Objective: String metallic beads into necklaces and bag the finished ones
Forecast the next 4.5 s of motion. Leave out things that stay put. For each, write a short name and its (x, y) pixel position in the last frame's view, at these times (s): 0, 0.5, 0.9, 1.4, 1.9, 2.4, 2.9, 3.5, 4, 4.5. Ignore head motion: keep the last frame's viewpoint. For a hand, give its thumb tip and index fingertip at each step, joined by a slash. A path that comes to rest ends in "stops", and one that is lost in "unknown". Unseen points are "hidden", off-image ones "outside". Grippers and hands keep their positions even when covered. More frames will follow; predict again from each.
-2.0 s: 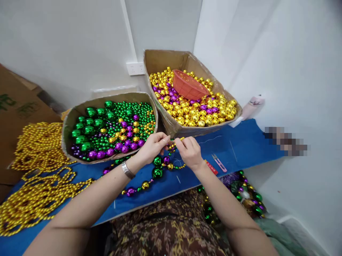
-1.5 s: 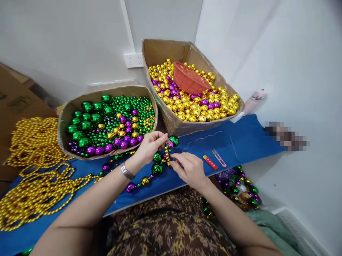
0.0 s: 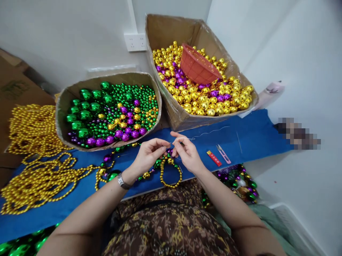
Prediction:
left hand: (168, 147)/(169, 146) (166, 147)/(168, 152) (164, 148)/(170, 150) (155, 144)/(153, 150) (159, 139)/(154, 146) (171, 141)/(173, 143) (169, 140)/(170, 145) (171, 142)/(170, 144) (172, 144)/(170, 149) (172, 145)/(170, 149)
right hand: (175, 143)/(173, 146) (174, 146)/(173, 151) (174, 146)/(176, 154) (187, 142)/(188, 148) (186, 144)/(188, 153) (180, 142)/(178, 144) (180, 141)/(177, 140) (170, 153)/(171, 152) (167, 149)/(165, 149) (167, 150)/(167, 153)

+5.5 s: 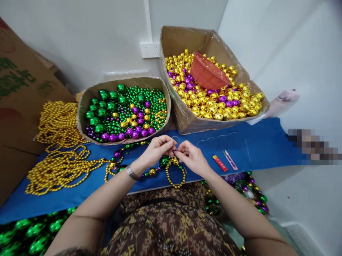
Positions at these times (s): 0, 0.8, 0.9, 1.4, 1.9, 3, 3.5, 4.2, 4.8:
green, purple and gold bead necklace: (164, 163) (160, 162) (161, 162) (162, 162) (162, 163) (172, 157) (174, 160) (169, 158) (168, 160)
left hand: (175, 141)/(174, 144) (162, 144)/(159, 150) (161, 143)/(159, 148) (163, 141)/(159, 146) (169, 143)/(169, 148) (176, 152)/(176, 148) (181, 152)/(182, 148) (174, 157)/(176, 151) (168, 150)/(170, 149)
right hand: (175, 152)/(177, 151) (193, 141)/(192, 144) (193, 142)/(192, 145) (189, 147)/(191, 152) (172, 154)/(170, 152) (187, 133)/(185, 138) (207, 147)/(207, 136) (175, 146)/(170, 149) (174, 154)/(176, 157)

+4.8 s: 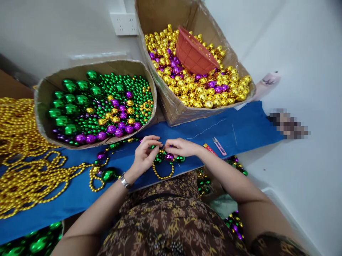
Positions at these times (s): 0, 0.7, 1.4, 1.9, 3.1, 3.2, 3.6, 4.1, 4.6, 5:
green, purple and gold bead necklace: (159, 157) (162, 156) (163, 156) (163, 157) (163, 155) (161, 156) (161, 157) (160, 157) (159, 156) (149, 154)
pink thread snips: (220, 146) (220, 146) (220, 146) (220, 146) (223, 147) (216, 141) (176, 149) (173, 148) (191, 140) (222, 142)
left hand: (159, 147)/(160, 145) (167, 152)/(166, 140) (168, 154)/(168, 149) (167, 153)/(167, 147) (166, 151)/(165, 142) (166, 152)/(166, 142) (164, 155)/(166, 142) (164, 156)/(165, 143) (160, 151)/(159, 136) (143, 140)/(140, 123)
right hand: (165, 150)/(168, 152) (168, 137)/(168, 138) (167, 143)/(164, 144) (172, 143)/(174, 148) (222, 145)/(220, 142) (218, 142)/(214, 138) (176, 151)/(174, 150) (171, 151)/(167, 150) (190, 142)/(187, 139) (219, 143)/(220, 138)

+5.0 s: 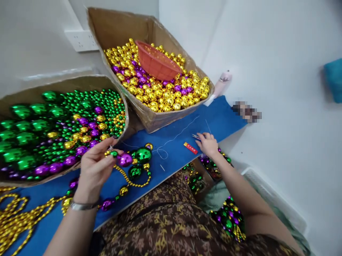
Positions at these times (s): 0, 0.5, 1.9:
green, purple and gold bead necklace: (122, 169) (140, 172) (138, 169)
red lighter: (191, 148) (178, 143) (162, 147)
left hand: (112, 157)/(107, 139) (146, 168)/(146, 150) (146, 158)/(144, 142)
right hand: (196, 140)/(197, 135) (177, 147)/(173, 145) (159, 151)/(159, 148)

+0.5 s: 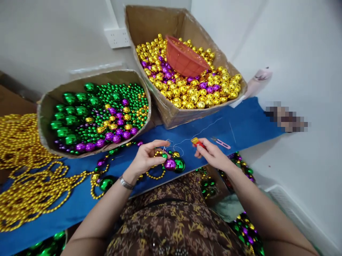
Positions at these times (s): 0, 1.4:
red lighter: (198, 143) (184, 144)
left hand: (165, 161)/(167, 144) (166, 151)/(165, 137)
right hand: (197, 147)/(192, 144) (179, 147)/(178, 145)

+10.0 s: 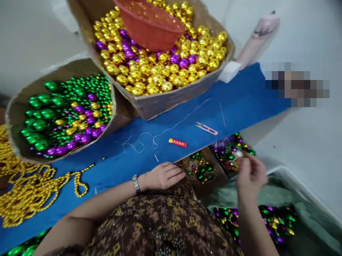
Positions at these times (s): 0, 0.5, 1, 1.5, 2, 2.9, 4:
long white thread: (174, 127) (167, 132) (167, 123) (148, 120) (150, 119) (123, 131) (145, 134)
thin beading needle: (157, 158) (157, 158) (157, 158) (157, 158) (157, 158) hidden (142, 156)
left hand: (175, 177)/(184, 173) (142, 149)/(146, 143) (145, 131)/(150, 136) (53, 138)/(64, 135) (60, 137)/(70, 134) (75, 130)/(88, 128) (106, 153)/(115, 151)
right hand: (245, 161)/(245, 155) (165, 131)/(164, 128) (172, 118)/(174, 120) (186, 113)/(188, 114) (188, 112)/(190, 112) (136, 152)/(138, 154) (137, 156)/(136, 157)

